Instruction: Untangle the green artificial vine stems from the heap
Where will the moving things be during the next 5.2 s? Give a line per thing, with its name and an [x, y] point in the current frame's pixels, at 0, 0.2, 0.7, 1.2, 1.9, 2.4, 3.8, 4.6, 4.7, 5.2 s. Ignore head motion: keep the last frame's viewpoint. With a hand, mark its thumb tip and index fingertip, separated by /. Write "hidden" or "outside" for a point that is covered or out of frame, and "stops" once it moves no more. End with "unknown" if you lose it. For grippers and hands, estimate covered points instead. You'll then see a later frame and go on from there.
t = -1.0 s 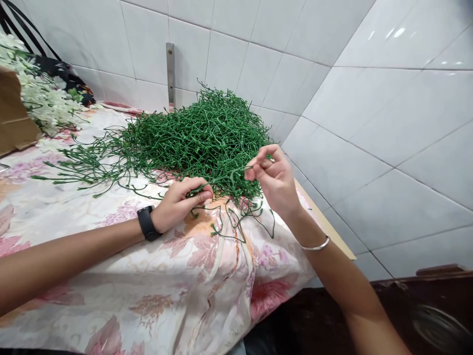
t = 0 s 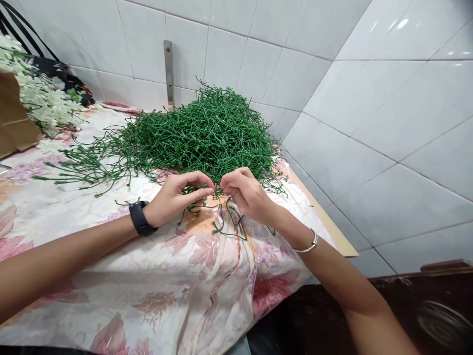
small tangled bunch of green vine stems: [201, 197] [198, 195] [195, 200] [195, 203] [195, 199] [198, 200] [190, 195] [198, 196] stops
left hand: [215, 191]/[215, 188] [210, 183]/[209, 183] [211, 184]/[208, 186] [212, 188]/[208, 189] [206, 174]/[211, 166] [207, 179]/[214, 164] [204, 173]/[200, 170] [207, 176]/[210, 172] [209, 178]/[211, 174] [211, 186]/[208, 181]
right hand: [231, 184]/[222, 188] [234, 180]/[226, 183] [230, 184]/[221, 187] [243, 177]/[236, 174] [243, 164]/[234, 151] [220, 185]/[221, 176] [250, 160]/[250, 160] [221, 185]/[220, 179] [218, 189]/[219, 185] [223, 189]/[227, 190]

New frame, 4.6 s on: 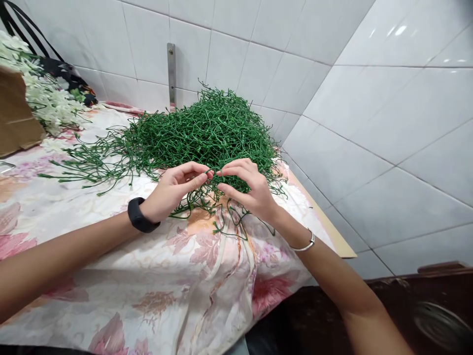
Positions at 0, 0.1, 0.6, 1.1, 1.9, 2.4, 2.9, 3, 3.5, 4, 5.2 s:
small tangled bunch of green vine stems: [200, 195] [201, 196] [202, 197] [205, 197] [204, 199] [205, 199] [206, 201] [206, 201] [209, 205] [214, 206] [214, 196]
left hand: [209, 176]/[211, 172] [210, 178]/[212, 174] [213, 186]/[209, 182] [212, 188]/[209, 185] [213, 190]/[209, 187] [211, 194]/[209, 184] [217, 194]/[210, 189] [217, 193]/[209, 190] [214, 194]/[205, 201] [218, 194]/[215, 202] [221, 187]/[220, 195]
right hand: [223, 185]/[221, 180] [220, 189]/[220, 185] [225, 189]/[229, 190] [224, 192]/[228, 190] [214, 196]/[212, 180] [217, 192]/[211, 186] [219, 193]/[212, 189] [219, 193]/[213, 188] [220, 189]/[220, 194] [226, 185]/[220, 192] [242, 171]/[234, 184]

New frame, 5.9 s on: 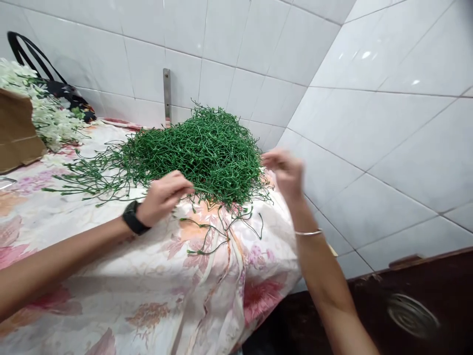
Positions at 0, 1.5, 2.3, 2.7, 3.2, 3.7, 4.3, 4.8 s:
small tangled bunch of green vine stems: [194, 195] [156, 173] [156, 177] [156, 179] [161, 185] [163, 188] [173, 186] [193, 194]
bent green vine stem: [259, 233] [259, 233] [259, 233] [259, 233] [259, 233] [258, 205] [259, 213] [259, 213]
left hand: [194, 184]/[196, 188] [162, 150]/[162, 152] [166, 152]/[166, 154] [168, 156]/[168, 158] [171, 169]/[173, 172] [191, 163]/[193, 164] [191, 163]/[196, 165] [199, 179]/[204, 178]
right hand: [260, 165]/[250, 170] [205, 214]/[185, 205] [186, 181]/[168, 160] [181, 156]/[168, 146] [240, 207]/[238, 204] [259, 203]/[259, 207] [225, 165]/[223, 178] [224, 183]/[216, 163]

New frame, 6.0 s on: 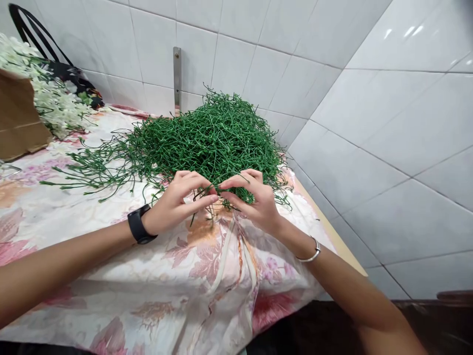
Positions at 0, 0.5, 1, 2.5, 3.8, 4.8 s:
small tangled bunch of green vine stems: [208, 200] [210, 200] [206, 203] [210, 205] [198, 198] [206, 197]
single green vine stem: [238, 178] [236, 186] [234, 183] [235, 187] [242, 168] hidden
left hand: [215, 197]/[213, 195] [215, 196]/[215, 199] [215, 195]/[215, 204] [217, 196]/[212, 208] [201, 180]/[210, 182] [217, 198]/[214, 182]
right hand: [226, 194]/[224, 189] [225, 194]/[216, 189] [225, 193]/[216, 183] [244, 176]/[248, 174] [247, 166]/[245, 163] [216, 198]/[218, 193]

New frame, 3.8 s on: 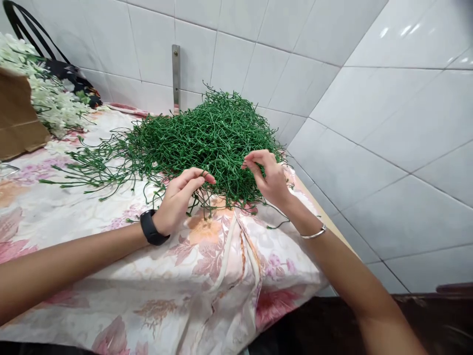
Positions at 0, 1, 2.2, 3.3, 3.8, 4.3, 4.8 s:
small tangled bunch of green vine stems: [201, 195] [209, 194] [212, 199] [215, 200] [215, 200] [217, 206] [215, 204]
single green vine stem: hidden [238, 174] [237, 182] [234, 183] [238, 181] [239, 188] [234, 187]
left hand: [204, 177]/[213, 179] [220, 195]/[216, 179] [216, 199]/[217, 197] [218, 198]/[221, 191] [218, 196]/[217, 201] [222, 203]/[221, 211] [217, 197]/[208, 211]
right hand: [249, 163]/[247, 160] [219, 195]/[221, 190] [224, 194]/[220, 191] [231, 192]/[223, 187] [234, 192]/[225, 194] [237, 188]/[239, 169] [253, 179]/[248, 170]

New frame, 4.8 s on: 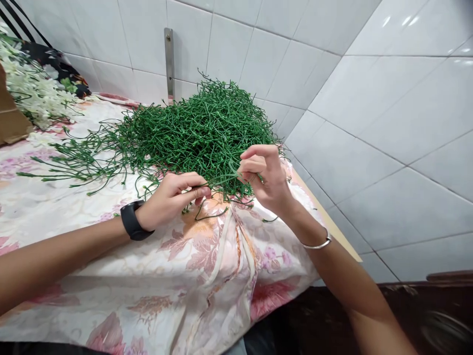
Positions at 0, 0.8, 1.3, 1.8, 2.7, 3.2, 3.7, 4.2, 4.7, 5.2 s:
small tangled bunch of green vine stems: [208, 196] [209, 200] [207, 201] [199, 206] [200, 191] [199, 189] [203, 190] [202, 188] [201, 195] [203, 194]
single green vine stem: [229, 178] [235, 185] [237, 183] [314, 135] hidden hidden hidden hidden hidden hidden
left hand: [211, 189]/[202, 204] [212, 195]/[213, 206] [211, 195]/[211, 207] [208, 189]/[206, 202] [201, 173]/[212, 169] [203, 172]/[211, 157] [207, 177]/[218, 165] [207, 178]/[210, 178] [206, 180]/[206, 183] [209, 183]/[209, 187]
right hand: [248, 169]/[243, 160] [258, 169]/[251, 167] [258, 170]/[254, 172] [349, 121]/[352, 117] [239, 118]/[239, 94] [215, 180]/[216, 176] [208, 189]/[211, 185] [225, 173]/[227, 179] [218, 185]/[222, 182] [222, 179]/[216, 180]

